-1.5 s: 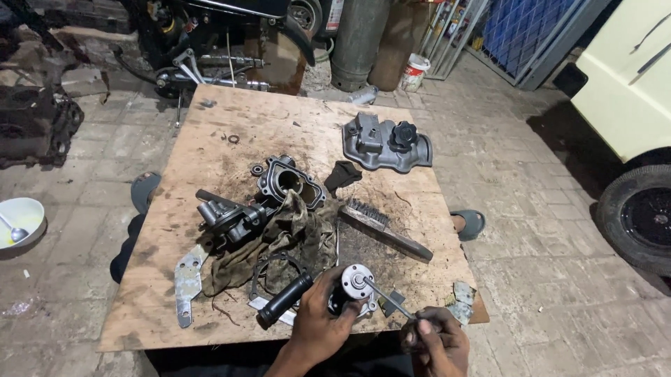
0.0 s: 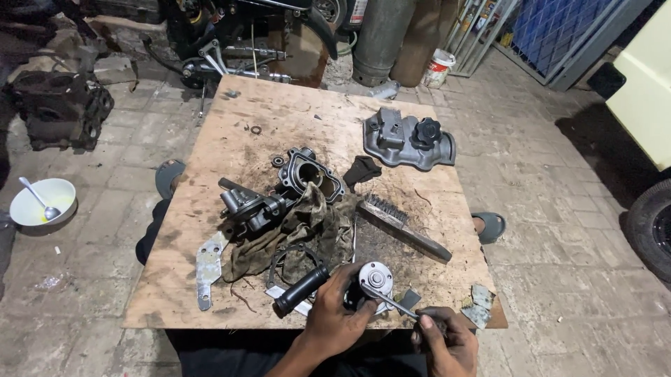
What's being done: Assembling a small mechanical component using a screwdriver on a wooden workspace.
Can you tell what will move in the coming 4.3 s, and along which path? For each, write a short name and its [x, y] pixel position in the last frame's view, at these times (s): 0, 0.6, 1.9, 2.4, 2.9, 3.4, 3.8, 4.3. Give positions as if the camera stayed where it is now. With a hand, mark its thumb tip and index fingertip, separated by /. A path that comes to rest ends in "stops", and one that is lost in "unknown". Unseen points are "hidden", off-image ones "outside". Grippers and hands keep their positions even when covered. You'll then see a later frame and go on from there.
thin metal screwdriver: [401, 308] [399, 310] [397, 305] [397, 311] [415, 311] [414, 312] [412, 315] [404, 309]
right hand: [423, 315]/[419, 315] [422, 317]/[418, 318] [419, 316]/[416, 317] [418, 322]/[416, 319] [443, 324]/[438, 322] [440, 322]/[434, 319] [440, 321]/[434, 321] [429, 315]/[424, 314]

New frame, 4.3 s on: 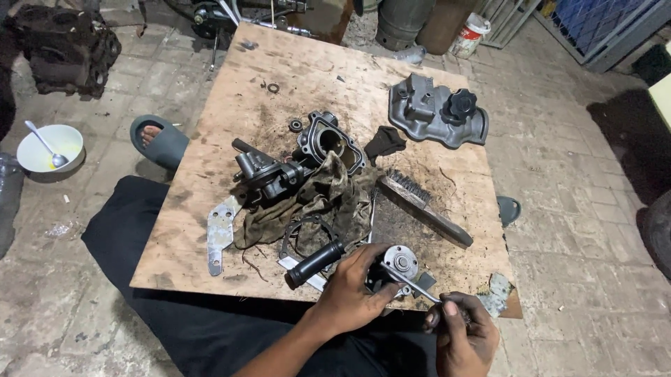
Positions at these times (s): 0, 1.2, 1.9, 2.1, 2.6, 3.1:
thin metal screwdriver: [421, 291] [441, 297] [440, 294] [438, 294] [461, 307] [449, 317]
right hand: [448, 300]/[441, 298] [462, 288]/[463, 286] [425, 285]/[421, 284] [424, 285]/[420, 289] [463, 296]/[473, 298] [445, 301]/[454, 292]

